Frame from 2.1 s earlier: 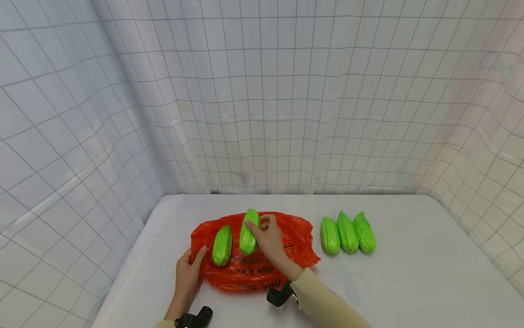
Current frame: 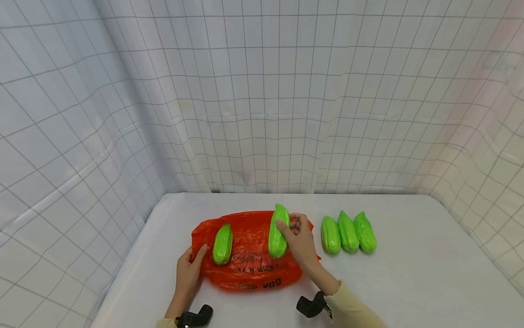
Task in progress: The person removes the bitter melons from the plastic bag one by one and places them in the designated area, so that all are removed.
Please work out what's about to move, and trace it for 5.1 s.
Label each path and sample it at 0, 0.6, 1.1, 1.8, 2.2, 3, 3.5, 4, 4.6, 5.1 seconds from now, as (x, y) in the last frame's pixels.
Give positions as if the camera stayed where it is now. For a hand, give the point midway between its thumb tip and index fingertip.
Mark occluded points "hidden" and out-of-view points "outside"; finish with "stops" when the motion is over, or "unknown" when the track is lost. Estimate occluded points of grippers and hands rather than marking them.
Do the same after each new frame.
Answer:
green bitter melon: (278, 231) (290, 230) (302, 229) (319, 225) (330, 224) (358, 220) (373, 217) (381, 221) (381, 228) (381, 229)
right hand: (274, 219) (285, 218) (297, 217) (316, 213) (326, 212) (353, 209) (369, 208) (375, 212) (375, 220) (374, 221)

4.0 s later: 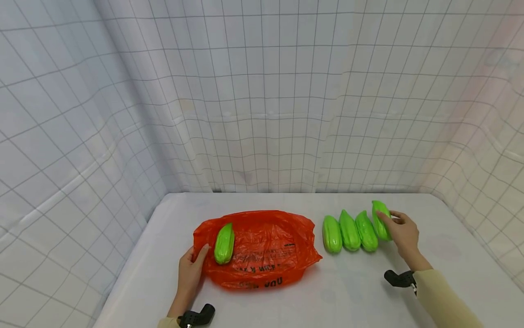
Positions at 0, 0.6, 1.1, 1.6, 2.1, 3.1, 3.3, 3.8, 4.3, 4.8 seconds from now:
green bitter melon: (382, 220) (383, 228) stops
right hand: (377, 212) (376, 220) (376, 220) (375, 221) (374, 223) (378, 221) (380, 220) (381, 209) (354, 197) (327, 196)

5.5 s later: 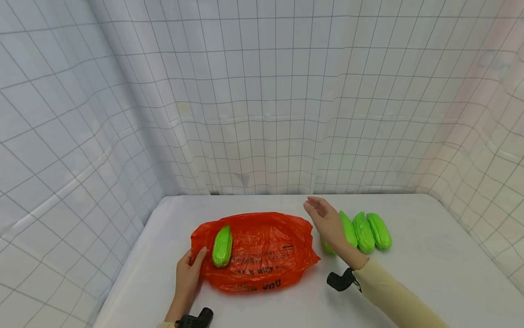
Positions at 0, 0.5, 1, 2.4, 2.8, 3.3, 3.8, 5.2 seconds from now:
right hand: (298, 202) (279, 207) (264, 210) (234, 224) (228, 227) (223, 231) (222, 233) (217, 236)

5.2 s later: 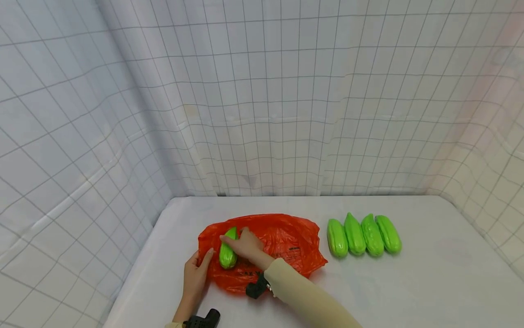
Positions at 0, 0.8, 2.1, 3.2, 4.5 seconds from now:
green bitter melon: (228, 249) (229, 249) (236, 246) (247, 238) (274, 227)
right hand: (224, 236) (225, 237) (228, 236) (240, 225) (266, 215)

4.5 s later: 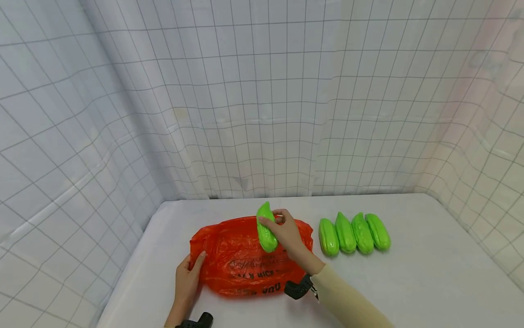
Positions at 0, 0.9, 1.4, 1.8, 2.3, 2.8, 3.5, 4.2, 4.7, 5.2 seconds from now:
green bitter melon: (266, 228) (296, 223) (315, 218) (329, 215) (345, 216) (361, 213) (385, 208) (397, 214) (395, 220) (392, 224)
right hand: (258, 216) (287, 210) (306, 207) (320, 204) (339, 204) (354, 201) (379, 197) (392, 206) (389, 212) (385, 215)

